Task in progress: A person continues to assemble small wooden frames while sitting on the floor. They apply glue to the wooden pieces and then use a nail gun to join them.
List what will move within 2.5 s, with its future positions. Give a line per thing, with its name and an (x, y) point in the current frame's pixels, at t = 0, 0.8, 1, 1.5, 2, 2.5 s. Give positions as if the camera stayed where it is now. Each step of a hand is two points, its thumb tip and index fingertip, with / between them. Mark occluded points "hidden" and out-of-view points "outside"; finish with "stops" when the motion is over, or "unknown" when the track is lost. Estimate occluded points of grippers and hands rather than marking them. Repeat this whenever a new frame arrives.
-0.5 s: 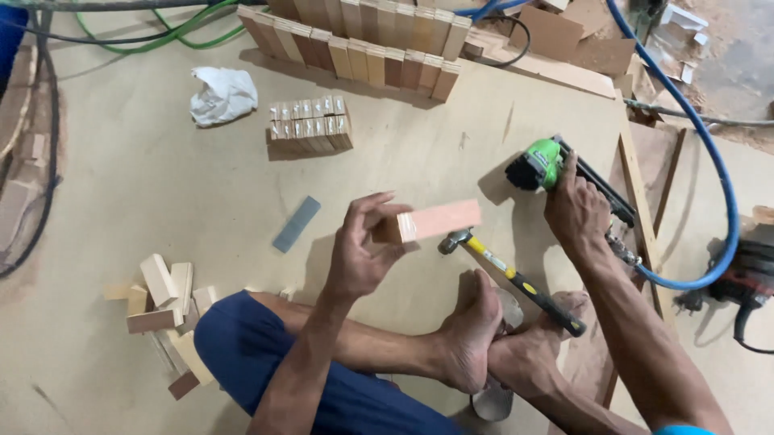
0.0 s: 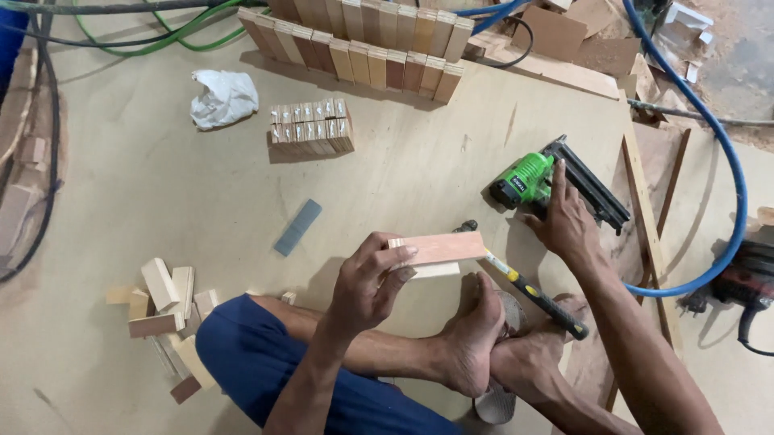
small U-shaped wooden frame: (435, 254) (506, 132) (500, 88) (500, 65) (465, 66) (465, 66)
left hand: (409, 270)/(413, 255) (372, 234)/(357, 221) (355, 227)/(348, 236) (338, 218)/(338, 223) (241, 232)/(252, 244) (145, 282)/(140, 279)
right hand: (522, 219)/(564, 160) (522, 129)/(532, 113) (505, 62)/(516, 64) (497, 59)/(507, 27) (354, 149)/(370, 111) (350, 147)/(359, 126)

